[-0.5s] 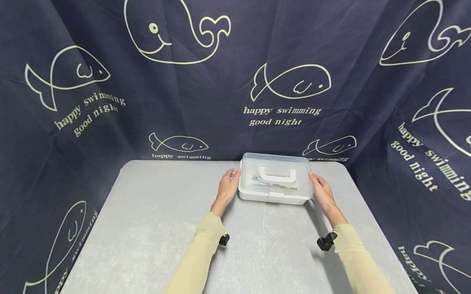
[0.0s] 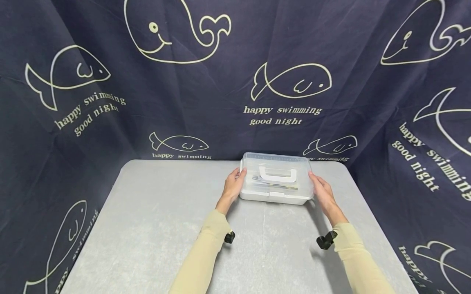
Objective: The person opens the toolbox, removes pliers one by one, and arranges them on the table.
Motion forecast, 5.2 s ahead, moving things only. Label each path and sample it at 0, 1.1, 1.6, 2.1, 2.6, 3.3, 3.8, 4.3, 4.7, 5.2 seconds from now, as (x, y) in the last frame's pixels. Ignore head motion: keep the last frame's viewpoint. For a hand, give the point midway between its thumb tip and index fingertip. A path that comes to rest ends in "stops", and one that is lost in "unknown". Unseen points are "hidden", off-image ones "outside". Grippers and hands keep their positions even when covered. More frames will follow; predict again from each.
white plastic toolbox with clear lid: (276, 179) (270, 182) (266, 185) (261, 190) (255, 196) (252, 205) stops
left hand: (246, 168) (240, 173) (234, 176) (228, 181) (221, 188) (216, 197) (216, 197) (217, 192) stops
right hand: (317, 174) (310, 175) (305, 179) (300, 183) (295, 189) (294, 198) (296, 201) (301, 210) (302, 223) (275, 232)

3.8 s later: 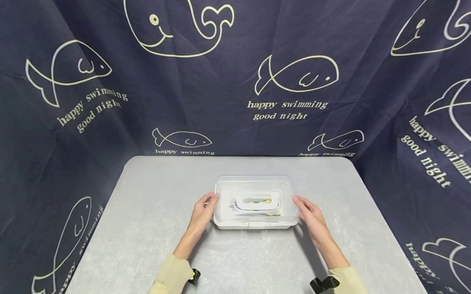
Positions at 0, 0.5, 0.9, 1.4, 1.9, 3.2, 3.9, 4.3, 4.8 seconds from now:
right hand: (300, 198) (306, 207) (306, 220) (279, 228) (261, 227) (266, 238) (265, 239) (263, 236) (281, 233)

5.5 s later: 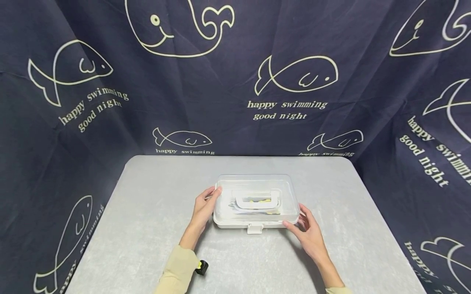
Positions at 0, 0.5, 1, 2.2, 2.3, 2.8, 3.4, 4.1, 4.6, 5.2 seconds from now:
white plastic toolbox with clear lid: (256, 202) (257, 202) (256, 201) (257, 199) (257, 198) (256, 193) (255, 190) stops
right hand: (296, 214) (298, 213) (301, 206) (302, 186) (302, 183) (302, 164) (300, 151) (294, 159) stops

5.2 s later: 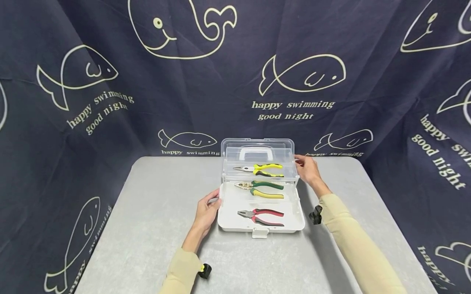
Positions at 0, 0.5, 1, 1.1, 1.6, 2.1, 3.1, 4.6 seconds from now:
yellow and black needle-nose pliers: (258, 169) (258, 169) (258, 169) (258, 169) (258, 169) (258, 169) (257, 162) (262, 155)
right hand: (299, 159) (297, 161) (296, 167) (296, 167) (300, 159) (284, 151) (260, 162) (265, 156)

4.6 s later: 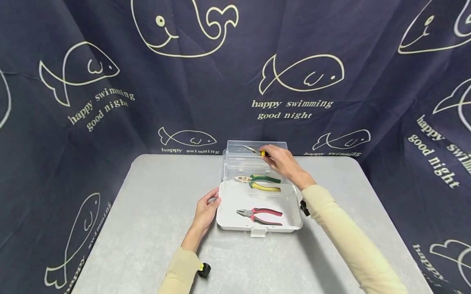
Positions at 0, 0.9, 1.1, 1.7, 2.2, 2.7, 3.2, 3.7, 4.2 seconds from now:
yellow and black needle-nose pliers: (262, 153) (288, 152) (295, 154) (312, 173) (311, 197) (309, 201) stops
right hand: (265, 155) (291, 150) (299, 151) (316, 170) (316, 193) (313, 198) (318, 200) (319, 190) (308, 179)

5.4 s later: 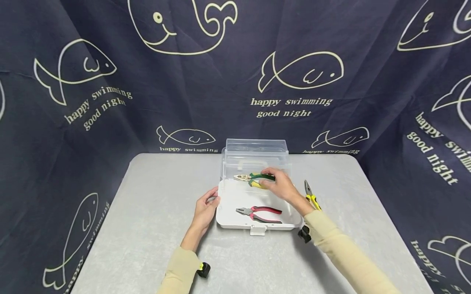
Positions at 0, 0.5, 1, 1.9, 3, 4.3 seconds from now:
green and yellow pliers: (255, 179) (254, 180) (253, 180) (256, 173) (303, 175) (332, 196)
right hand: (265, 178) (261, 180) (254, 182) (255, 176) (303, 166) (334, 187)

